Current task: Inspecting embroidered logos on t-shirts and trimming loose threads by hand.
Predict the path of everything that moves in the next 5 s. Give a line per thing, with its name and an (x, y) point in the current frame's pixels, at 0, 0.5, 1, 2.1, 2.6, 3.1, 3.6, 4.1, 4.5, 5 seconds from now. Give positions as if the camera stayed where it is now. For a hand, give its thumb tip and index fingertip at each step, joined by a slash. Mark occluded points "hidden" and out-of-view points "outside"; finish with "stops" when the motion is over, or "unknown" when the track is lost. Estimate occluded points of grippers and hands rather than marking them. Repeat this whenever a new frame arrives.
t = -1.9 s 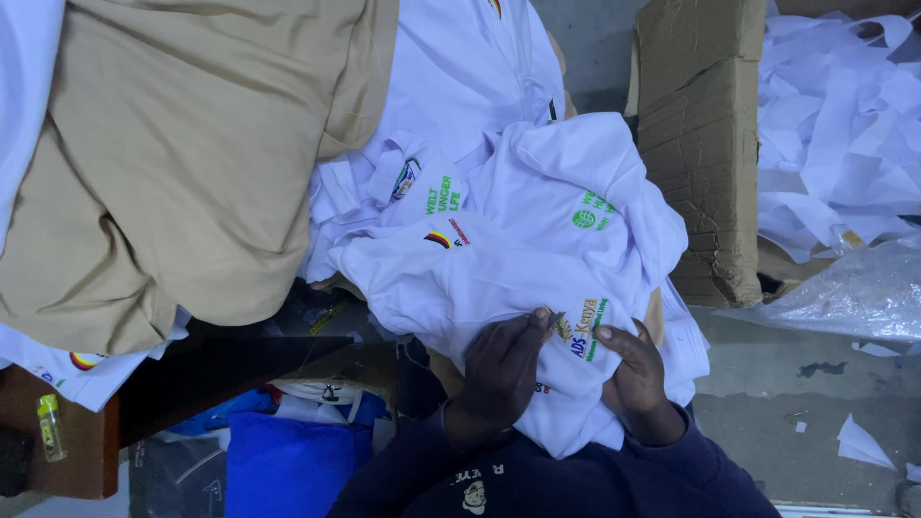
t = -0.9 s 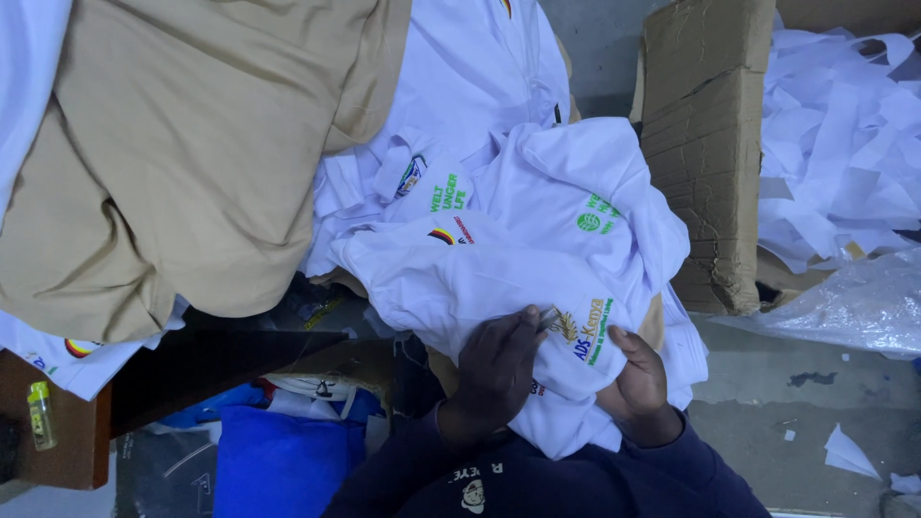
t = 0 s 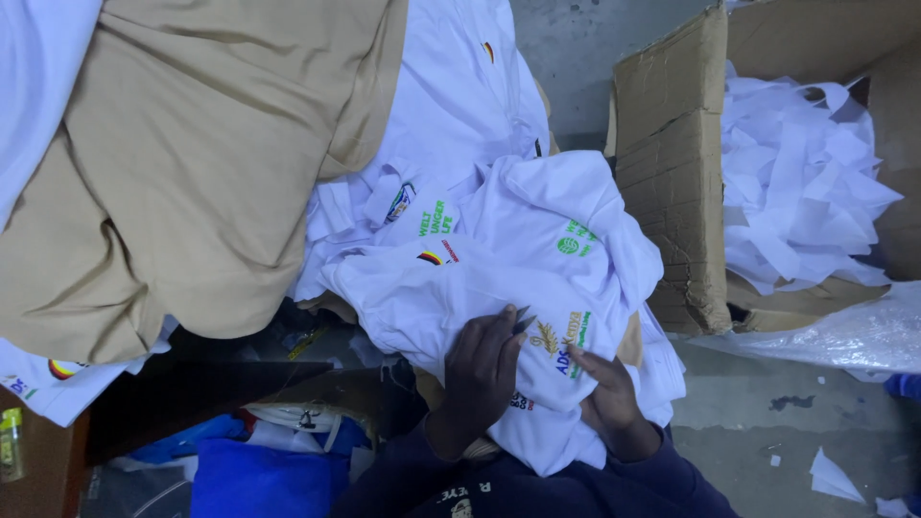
small thread snips: (518, 324) (523, 333) (527, 332) (545, 342) stops
left hand: (516, 335)/(513, 308) (521, 345)/(520, 316) (529, 344)/(529, 320) (543, 350)/(542, 326) (541, 348)/(538, 320) (534, 343)/(534, 319) (535, 345)/(535, 323) (535, 348)/(531, 319) (521, 347)/(536, 323) (537, 345)/(538, 325)
right hand: (572, 348)/(554, 324) (584, 340)/(554, 321) (583, 344)/(556, 327) (592, 333)/(569, 311) (588, 345)/(575, 326) (598, 337)/(582, 316) (604, 349)/(589, 329) (589, 360)/(584, 336) (592, 339)/(572, 327) (603, 343)/(586, 329)

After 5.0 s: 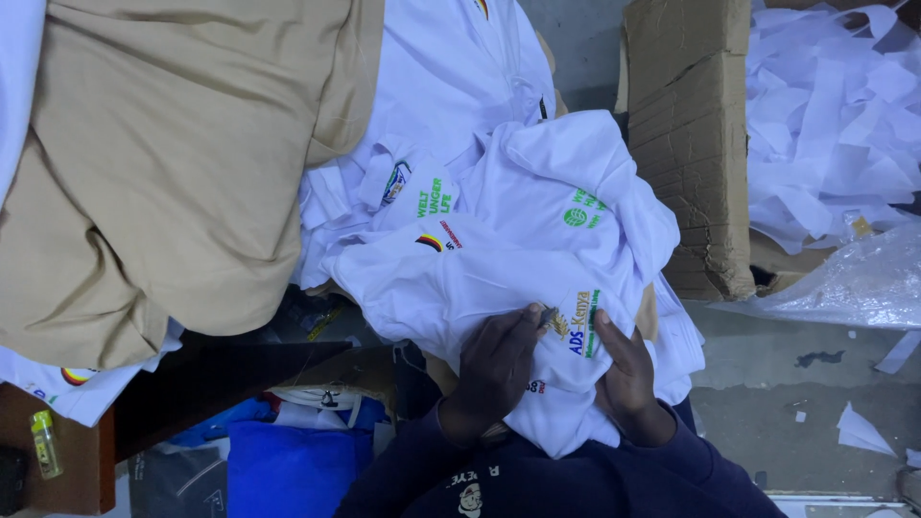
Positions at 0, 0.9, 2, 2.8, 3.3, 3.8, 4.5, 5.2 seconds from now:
right hand: (613, 320)/(595, 306) (604, 311)/(585, 305) (595, 310)/(578, 309) (597, 310)/(581, 318) (592, 310)/(576, 312) (592, 307)/(577, 300) (590, 318)/(577, 306) (612, 304)/(577, 300)

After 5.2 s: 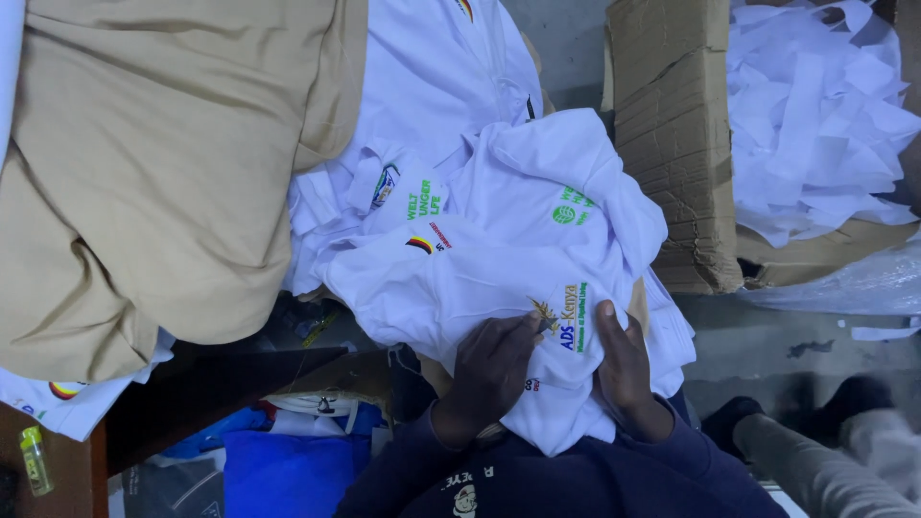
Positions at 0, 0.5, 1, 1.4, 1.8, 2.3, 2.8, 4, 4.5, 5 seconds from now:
small thread snips: (541, 325) (566, 336) (566, 340) (563, 342) (566, 339) (566, 338) (563, 338) (565, 335) (555, 328) (556, 327)
left hand: (534, 338)/(538, 316) (565, 347)/(565, 319) (564, 350)/(564, 321) (563, 351)/(565, 324) (558, 347)/(566, 325) (545, 347)/(561, 324) (560, 346)/(560, 318) (545, 346)/(565, 325) (553, 337)/(555, 307) (554, 335)/(560, 306)
right hand: (602, 301)/(568, 298) (594, 301)/(594, 300) (595, 302)/(591, 304) (592, 304)/(590, 303) (591, 304)/(586, 302) (587, 310)/(582, 305) (590, 304)/(585, 310) (589, 310)/(572, 294) (585, 311)/(579, 311) (583, 311)/(591, 333)

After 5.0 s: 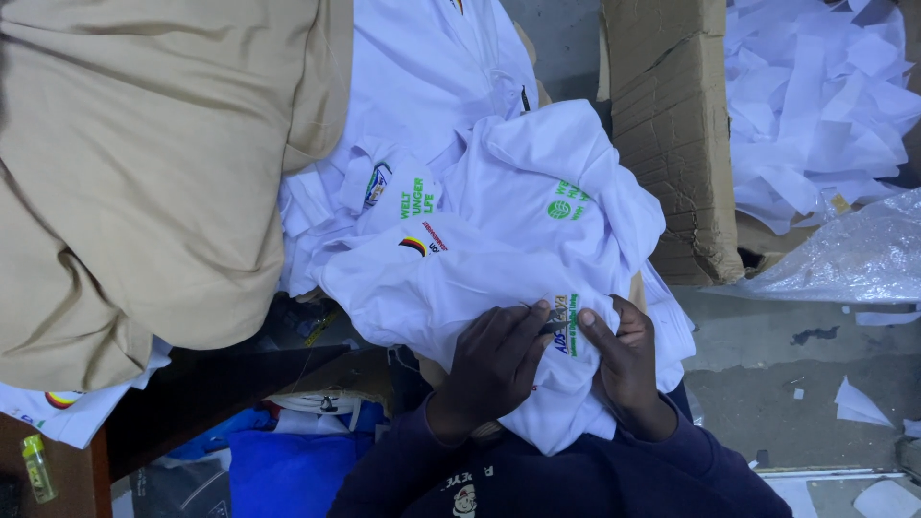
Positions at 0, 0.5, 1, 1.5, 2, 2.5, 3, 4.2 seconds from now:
small thread snips: (550, 325) (549, 324) (555, 319) (554, 318) (517, 311) (418, 293) hidden (554, 345)
left hand: (548, 334)/(553, 304) (547, 337)/(550, 306) (548, 330)/(554, 307) (538, 330)/(553, 311) (543, 342)/(544, 301) (458, 279)/(446, 237) (521, 359)/(529, 315) (546, 357)/(556, 324)
right hand: (577, 308)/(586, 330) (577, 308)/(585, 330) (575, 309)/(582, 329) (576, 306)/(577, 321) (581, 305)/(567, 290) (572, 347)/(602, 296) (593, 306)/(581, 279) (592, 366)/(602, 340)

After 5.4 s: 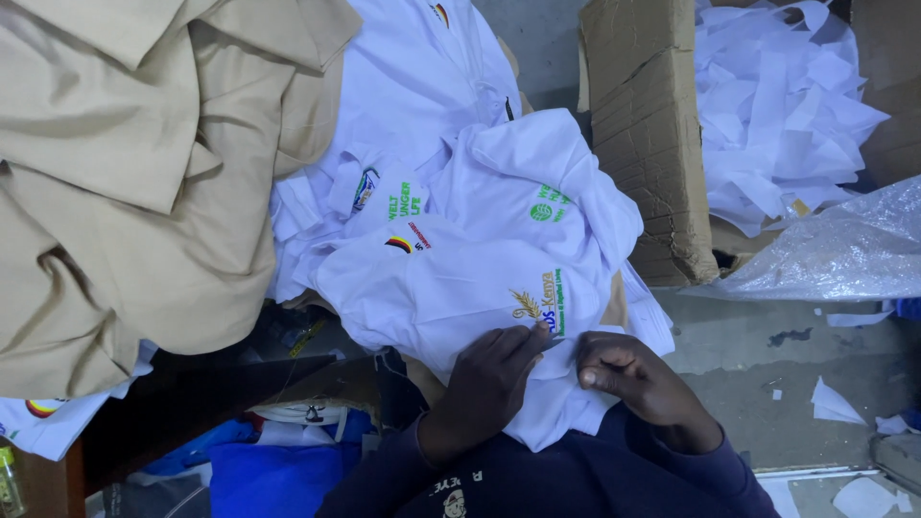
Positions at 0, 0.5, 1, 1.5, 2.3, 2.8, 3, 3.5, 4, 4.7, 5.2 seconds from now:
small thread snips: (548, 341) (545, 343) (543, 342) (543, 340) (479, 305) (395, 306) (504, 318) (506, 330) (507, 325) stops
left hand: (535, 355)/(548, 325) (534, 357)/(546, 325) (533, 355)/(543, 324) (528, 358)/(545, 327) (497, 323)/(475, 279) (425, 290)/(418, 255) (518, 337)/(500, 285) (501, 344)/(502, 309) (507, 337)/(512, 301) (507, 334)/(514, 307) (508, 334)/(518, 308)
right hand: (581, 371)/(586, 390) (579, 373)/(588, 390) (588, 353)/(591, 373) (584, 371)/(592, 388) (567, 318)/(550, 298) (579, 318)/(558, 306) (569, 310)/(544, 298) (574, 311)/(556, 304) (574, 313)/(549, 305) (577, 321)/(556, 305) (564, 313)/(547, 306)

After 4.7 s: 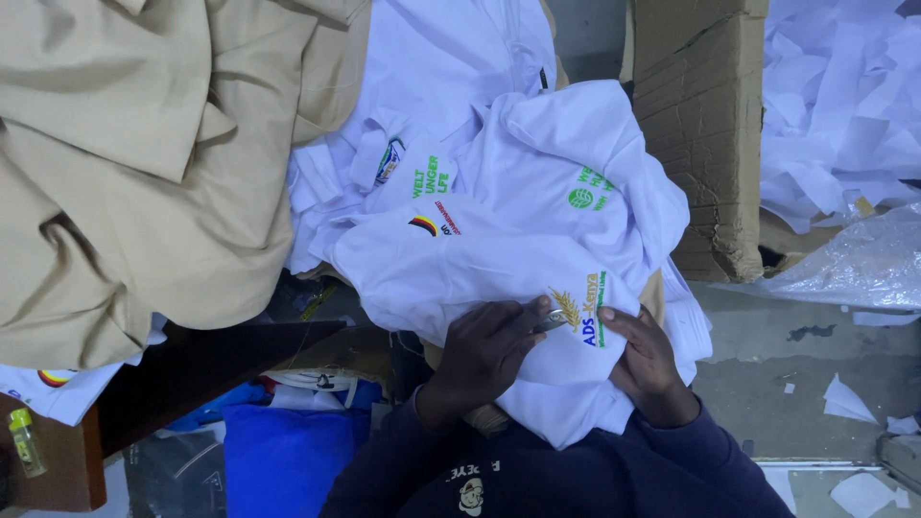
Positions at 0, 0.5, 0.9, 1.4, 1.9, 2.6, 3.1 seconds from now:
white t-shirt with embroidered logos: (515, 260) (516, 260) (516, 261) (517, 261) (517, 262) (518, 269) (541, 325)
small thread snips: (550, 321) (547, 319) (578, 360) (581, 358) (584, 351) hidden hidden
left hand: (540, 333)/(550, 305) (541, 334)/(555, 307) (581, 369)/(579, 333) (584, 366)/(580, 332) (581, 360)/(584, 335) (591, 418)/(601, 375) (496, 374)/(523, 358)
right hand: (608, 317)/(586, 299) (603, 315)/(584, 305) (602, 318)/(603, 297) (597, 322)/(600, 298) (594, 325)/(592, 294) (617, 328)/(596, 302) (674, 436)/(643, 415)

